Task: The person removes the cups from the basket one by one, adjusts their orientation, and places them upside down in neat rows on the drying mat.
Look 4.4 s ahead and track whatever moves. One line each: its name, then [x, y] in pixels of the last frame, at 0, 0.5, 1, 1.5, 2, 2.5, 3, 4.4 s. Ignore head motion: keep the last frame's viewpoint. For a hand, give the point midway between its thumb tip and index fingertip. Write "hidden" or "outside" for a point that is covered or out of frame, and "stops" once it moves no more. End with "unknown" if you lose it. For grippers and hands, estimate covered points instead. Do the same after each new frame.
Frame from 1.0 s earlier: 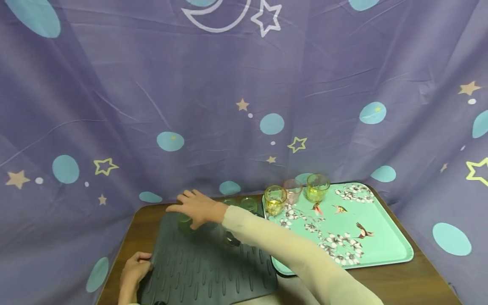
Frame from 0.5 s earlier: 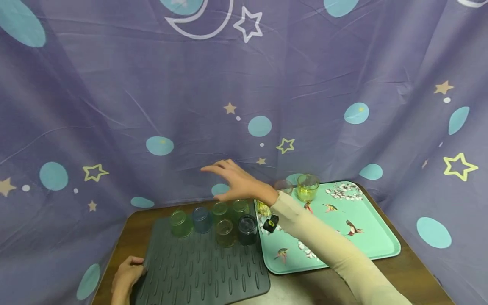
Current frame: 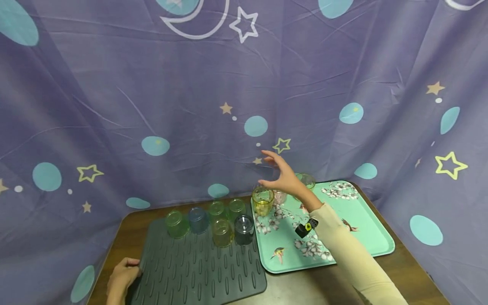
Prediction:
yellow glass cup: [263, 201] [263, 201] [263, 201] [260, 199] [260, 199] [260, 201] [265, 205] [255, 189]
right hand: [255, 167] [269, 188] [266, 201] [261, 200] [259, 199] [258, 201] [263, 205] [253, 187]

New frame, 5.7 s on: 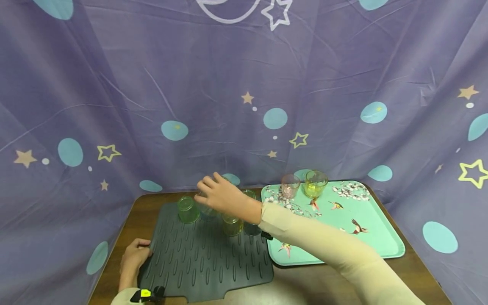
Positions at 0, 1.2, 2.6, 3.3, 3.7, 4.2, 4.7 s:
yellow glass cup: [207, 203] [207, 216] [209, 223] [209, 227] stops
right hand: [198, 196] [201, 225] [200, 236] [192, 224] [240, 178] [312, 154] [324, 167]

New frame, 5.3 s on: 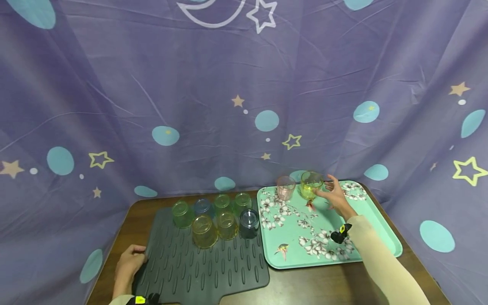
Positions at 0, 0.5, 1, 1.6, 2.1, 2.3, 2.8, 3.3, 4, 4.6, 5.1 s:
yellow glass cup: [310, 185] [311, 185] [312, 186] [319, 186] [313, 168] [295, 161] [232, 170] [188, 190] [167, 221] [174, 230] [179, 230]
right hand: [316, 182] [308, 185] [307, 185] [315, 186] [307, 168] [291, 162] [230, 169] [182, 186] [158, 219] [158, 236] [165, 240]

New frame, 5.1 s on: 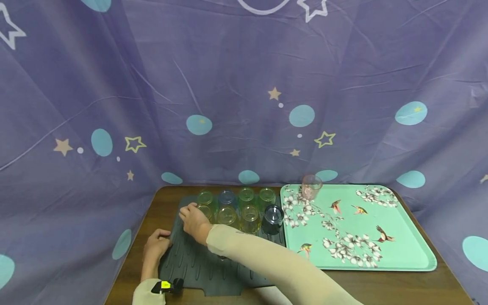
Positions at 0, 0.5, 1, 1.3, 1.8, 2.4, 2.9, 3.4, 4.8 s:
pink glass cup: [310, 187] [310, 187] [310, 187] [310, 187] [310, 187] [310, 187] [310, 187] [311, 188] [324, 192]
right hand: [190, 228] [193, 230] [183, 229] [187, 210] [247, 166] [321, 162] [316, 179] [310, 188] [317, 192]

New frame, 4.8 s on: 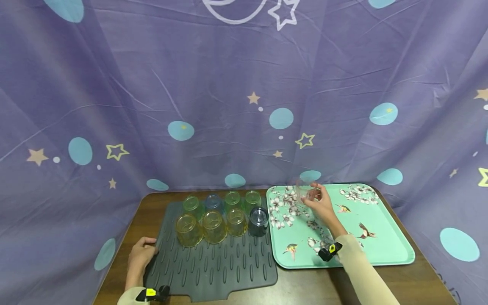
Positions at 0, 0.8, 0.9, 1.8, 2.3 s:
pink glass cup: [307, 191] [283, 200] [279, 204] [252, 237] [249, 242]
right hand: [301, 192] [277, 199] [273, 204] [249, 235] [242, 240]

